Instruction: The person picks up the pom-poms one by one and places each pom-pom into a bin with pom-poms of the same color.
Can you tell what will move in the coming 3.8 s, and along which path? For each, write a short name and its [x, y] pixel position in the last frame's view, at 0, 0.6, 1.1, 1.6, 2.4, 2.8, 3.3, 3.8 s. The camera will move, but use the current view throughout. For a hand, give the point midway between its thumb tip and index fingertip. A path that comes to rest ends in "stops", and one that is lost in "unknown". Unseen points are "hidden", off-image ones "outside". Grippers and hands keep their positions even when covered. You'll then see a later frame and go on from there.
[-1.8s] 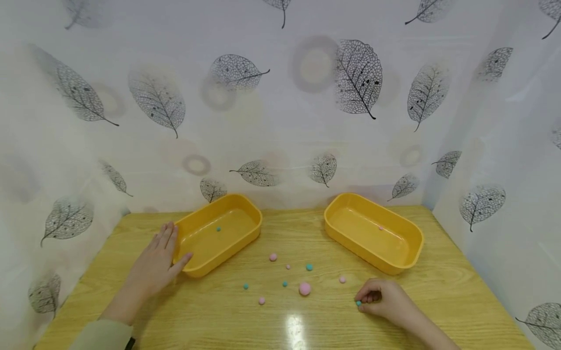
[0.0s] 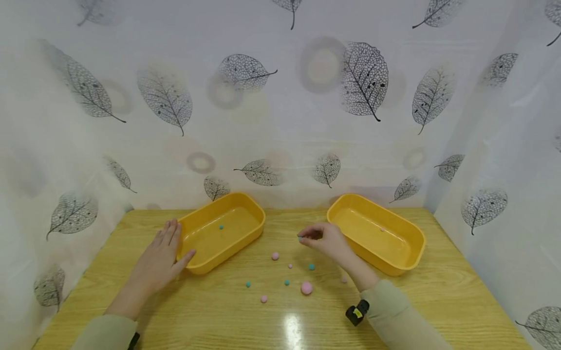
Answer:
small teal pom-pom: [300, 238] [268, 220] [253, 218] [252, 219] [239, 237] stops
right hand: [299, 239] [268, 220] [252, 218] [250, 219] [263, 222] [278, 230] [299, 248] [309, 260]

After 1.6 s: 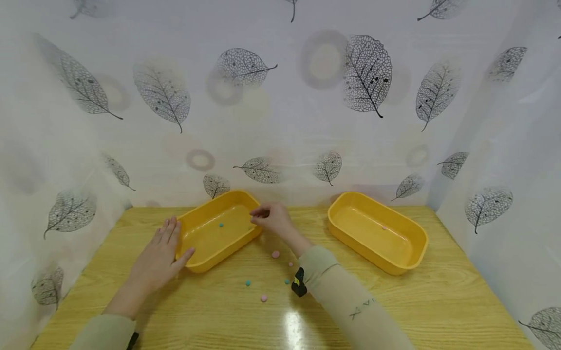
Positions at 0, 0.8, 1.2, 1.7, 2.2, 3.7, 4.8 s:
small teal pom-pom: [252, 218] [239, 235] stops
larger teal pom-pom: [312, 265] [312, 265] [312, 265] [312, 265] [312, 265] [310, 264] [279, 226]
right hand: [250, 218] [263, 221] [279, 229] [300, 246] [310, 259] [309, 266] [277, 226]

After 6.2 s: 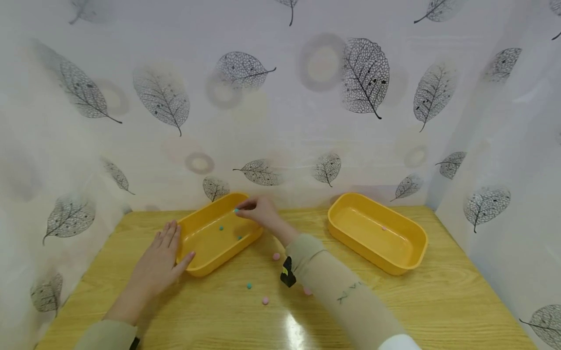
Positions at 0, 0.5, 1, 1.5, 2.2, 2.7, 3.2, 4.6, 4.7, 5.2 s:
larger teal pom-pom: [237, 211] [236, 212] [223, 228] stops
right hand: [235, 212] [234, 214] [235, 210] [237, 208] [262, 207] [273, 222] [282, 243] [289, 283] stops

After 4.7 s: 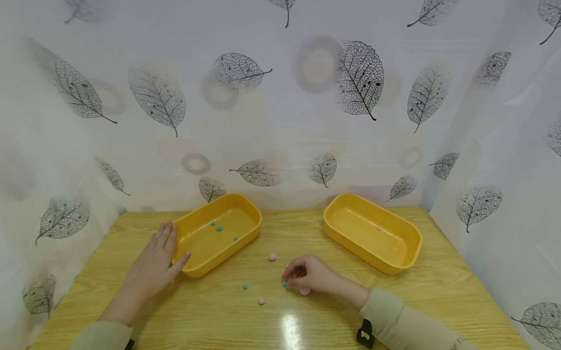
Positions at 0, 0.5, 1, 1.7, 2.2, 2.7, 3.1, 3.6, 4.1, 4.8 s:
small teal pom-pom: [285, 283] [284, 284] [284, 283] [285, 282] [284, 283] [282, 266] [274, 252] [263, 231] [253, 213] [240, 208]
right hand: [284, 284] [283, 285] [282, 287] [282, 285] [283, 283] [281, 269] [273, 255] [262, 232] [250, 215] [238, 208]

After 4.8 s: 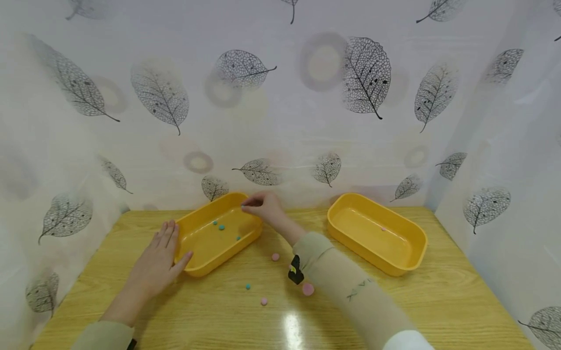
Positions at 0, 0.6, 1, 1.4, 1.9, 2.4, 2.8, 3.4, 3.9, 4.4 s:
right hand: [241, 207] [242, 208] [241, 207] [243, 206] [248, 206] [251, 221] [247, 246] [246, 266] [246, 277] [244, 282]

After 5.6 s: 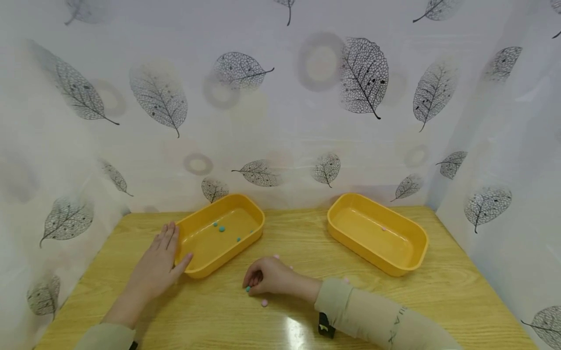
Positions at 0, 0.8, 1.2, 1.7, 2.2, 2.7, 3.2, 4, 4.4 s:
small teal pom-pom: [248, 290] [247, 288] [246, 286] [241, 271] [235, 248] [233, 224] [232, 213] [233, 212] hidden
right hand: [245, 292] [245, 292] [245, 288] [240, 273] [234, 250] [232, 226] [231, 214] [234, 212] [237, 206]

